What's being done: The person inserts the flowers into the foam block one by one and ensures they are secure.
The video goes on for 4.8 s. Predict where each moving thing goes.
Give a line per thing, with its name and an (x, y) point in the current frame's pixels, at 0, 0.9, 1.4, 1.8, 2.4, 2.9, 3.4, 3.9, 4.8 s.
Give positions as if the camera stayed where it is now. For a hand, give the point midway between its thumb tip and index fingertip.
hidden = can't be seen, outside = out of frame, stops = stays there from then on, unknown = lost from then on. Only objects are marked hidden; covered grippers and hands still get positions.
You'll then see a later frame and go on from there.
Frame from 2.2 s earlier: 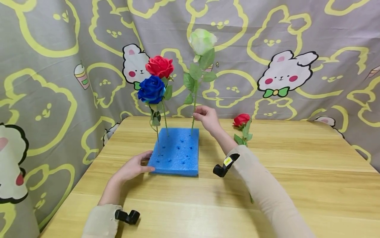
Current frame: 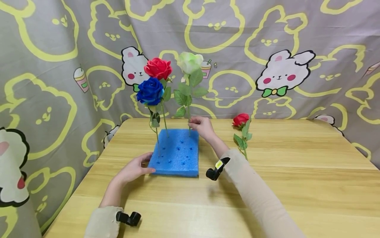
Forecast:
right hand: (189, 123) (196, 122) (204, 124) (215, 126) (236, 137) (251, 146) (250, 156) (247, 160) (251, 159)

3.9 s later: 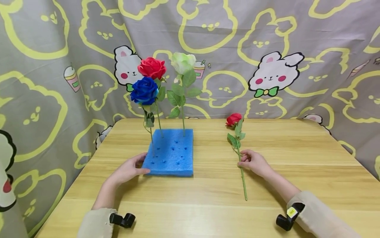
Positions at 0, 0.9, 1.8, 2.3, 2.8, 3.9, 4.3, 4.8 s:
red rose: (239, 151) (238, 150) (238, 147) (238, 137) (236, 128) (230, 111) (217, 104) (204, 99)
right hand: (240, 159) (244, 158) (244, 161) (242, 151) (239, 145) (227, 140) (213, 137) (200, 133)

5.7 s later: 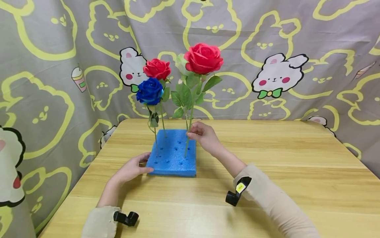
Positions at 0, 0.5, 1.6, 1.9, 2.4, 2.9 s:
red rose: (193, 101) (190, 104) (186, 108) stops
right hand: (189, 134) (187, 136) (184, 141) stops

